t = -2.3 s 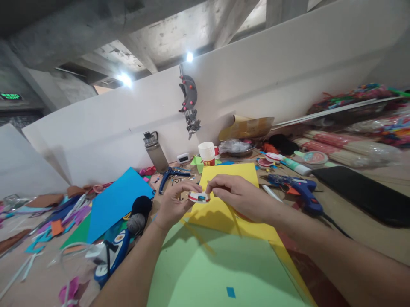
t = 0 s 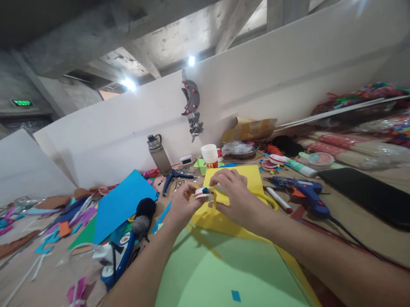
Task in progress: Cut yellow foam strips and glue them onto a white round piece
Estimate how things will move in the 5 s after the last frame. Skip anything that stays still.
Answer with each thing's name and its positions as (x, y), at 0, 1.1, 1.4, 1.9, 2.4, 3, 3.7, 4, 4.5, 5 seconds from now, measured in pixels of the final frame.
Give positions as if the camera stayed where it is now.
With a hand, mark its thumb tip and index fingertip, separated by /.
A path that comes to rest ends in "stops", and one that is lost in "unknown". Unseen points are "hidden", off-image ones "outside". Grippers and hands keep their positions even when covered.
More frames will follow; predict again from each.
white round craft piece: (204, 194) (207, 198) (207, 199) (206, 199) (208, 200) (209, 200) (210, 202) (210, 203) (210, 203) (195, 194)
yellow foam strip: (214, 201) (230, 183) (231, 183) (230, 182) (230, 186) (228, 178) (229, 178) (229, 178) (229, 178) (212, 175)
left hand: (207, 195)/(201, 191) (211, 200)/(212, 197) (211, 201)/(211, 195) (214, 199)/(207, 191) (214, 200)/(206, 193) (216, 200)/(207, 194) (216, 201)/(209, 196) (216, 202)/(209, 196) (216, 203)/(209, 196) (199, 189)/(194, 188)
right hand: (217, 199)/(210, 188) (219, 181)/(219, 185) (218, 181)/(219, 184) (214, 186)/(217, 181) (214, 188)/(219, 180) (216, 187)/(218, 186) (216, 189)/(219, 180) (217, 189)/(219, 181) (215, 189)/(219, 180) (224, 175)/(227, 171)

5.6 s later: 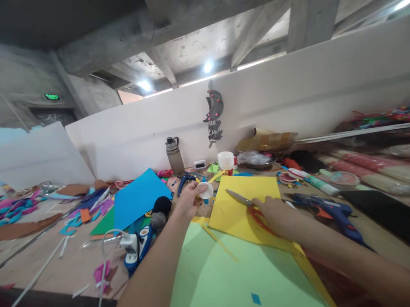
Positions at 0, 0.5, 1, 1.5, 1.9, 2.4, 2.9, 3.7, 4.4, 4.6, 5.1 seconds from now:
yellow foam strip: (217, 176) (215, 167) (212, 171) (220, 173) (219, 173) (220, 173) hidden hidden hidden hidden hidden
red and yellow scissors: (254, 207) (253, 189) (250, 204) (252, 204) (251, 204) (252, 204) (250, 203) (255, 206) stops
right hand: (264, 211)/(256, 207) (247, 200)/(239, 182) (236, 204)/(241, 211) (236, 203)/(241, 212) (235, 205)/(240, 214) (234, 205)/(240, 213) (233, 204)/(240, 210) (240, 208)/(249, 216) (240, 208)/(246, 216) stops

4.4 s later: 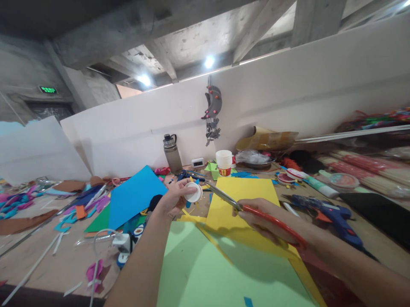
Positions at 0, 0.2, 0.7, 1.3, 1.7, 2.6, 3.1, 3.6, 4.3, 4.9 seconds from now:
white round craft piece: (193, 193) (194, 193) (194, 193) (204, 190) (208, 189) (213, 193) (213, 193) (213, 193) (211, 192) (219, 194)
red and yellow scissors: (251, 211) (251, 211) (251, 212) (246, 209) (246, 208) (247, 211) (246, 212) (246, 212) (253, 204) (283, 217)
left hand: (198, 189)/(195, 185) (198, 189)/(195, 185) (198, 188)/(195, 185) (205, 184)/(202, 180) (208, 184)/(201, 180) (213, 187)/(205, 184) (213, 187)/(205, 185) (214, 188)/(205, 185) (211, 189)/(204, 181) (217, 193)/(210, 185)
right hand: (236, 210)/(242, 218) (235, 211)/(241, 218) (234, 211)/(240, 218) (231, 205)/(240, 214) (231, 203)/(238, 215) (231, 205)/(239, 218) (232, 206)/(240, 220) (232, 205)/(237, 219) (253, 202)/(253, 200) (226, 183)/(230, 188)

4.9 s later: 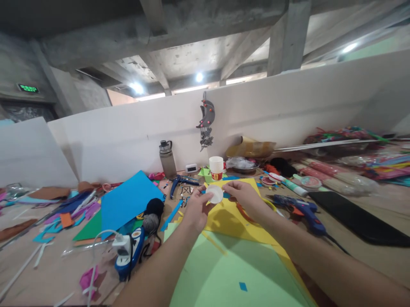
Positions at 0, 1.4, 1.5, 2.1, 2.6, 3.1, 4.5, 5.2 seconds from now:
white round craft piece: (215, 194) (220, 192) (220, 192) (220, 193) (202, 185) (199, 184) (211, 192) (211, 194)
white marker with red end: (279, 213) (279, 213) (279, 213) (279, 213) (279, 213) (279, 213) (271, 205) (267, 189)
left hand: (214, 193)/(207, 187) (219, 196)/(216, 192) (220, 196)/(217, 192) (218, 192)/(217, 192) (201, 184)/(198, 185) (198, 183)/(194, 184) (211, 190)/(208, 192) (210, 191)/(207, 193)
right hand: (221, 184)/(224, 189) (223, 197)/(223, 184) (223, 197)/(223, 184) (221, 200)/(221, 186) (223, 197)/(222, 196) (223, 214)/(229, 219) (276, 212)/(273, 210) (260, 189)/(261, 186)

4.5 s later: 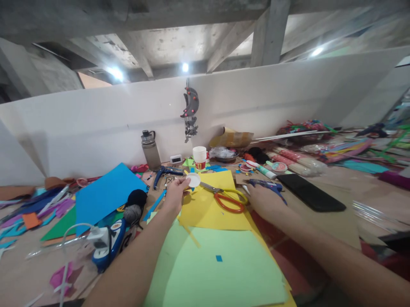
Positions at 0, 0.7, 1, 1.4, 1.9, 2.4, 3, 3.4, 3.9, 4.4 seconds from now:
white round craft piece: (193, 181) (193, 182) (200, 191) (204, 201) (200, 200) (200, 200) (200, 200) (200, 199) (201, 189) (200, 183)
white marker with red end: (246, 189) (242, 174) (230, 170) (216, 169) (211, 179) (236, 166) (219, 181) (216, 186) (223, 181) (227, 177)
translucent marker cap: hidden hidden (218, 177) (207, 177) (203, 189) (195, 205) (186, 225) stops
left hand: (192, 178)/(190, 180) (192, 179)/(189, 182) (200, 188)/(196, 192) (204, 195)/(199, 201) (207, 193)/(205, 192) (196, 207)/(196, 208) (194, 202)/(186, 210) (197, 199)/(195, 204) (200, 188)/(195, 188) (199, 183)/(194, 183)
right hand: (249, 194)/(247, 194) (236, 174)/(237, 173) (234, 164)/(233, 165) (222, 160)/(220, 166) (214, 170)/(215, 177) (237, 158)/(236, 168) (211, 180)/(214, 180) (210, 185)/(207, 187) (214, 177)/(211, 177) (219, 173)/(213, 170)

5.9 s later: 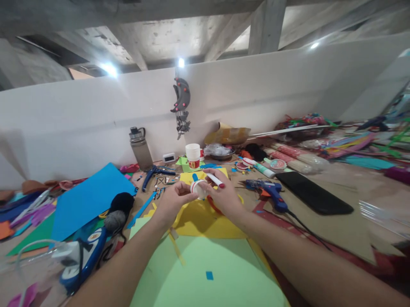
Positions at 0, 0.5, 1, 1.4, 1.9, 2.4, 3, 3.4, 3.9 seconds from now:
white round craft piece: (199, 189) (187, 182) (190, 183) (188, 182) (188, 182) (189, 183) (192, 185) stops
left hand: (198, 193)/(191, 190) (184, 183)/(182, 184) (186, 183)/(184, 184) (185, 183)/(183, 183) (184, 182)/(183, 182) (187, 184)/(185, 184) (190, 186)/(189, 186) stops
right hand: (201, 181)/(202, 172) (200, 184)/(200, 183) stops

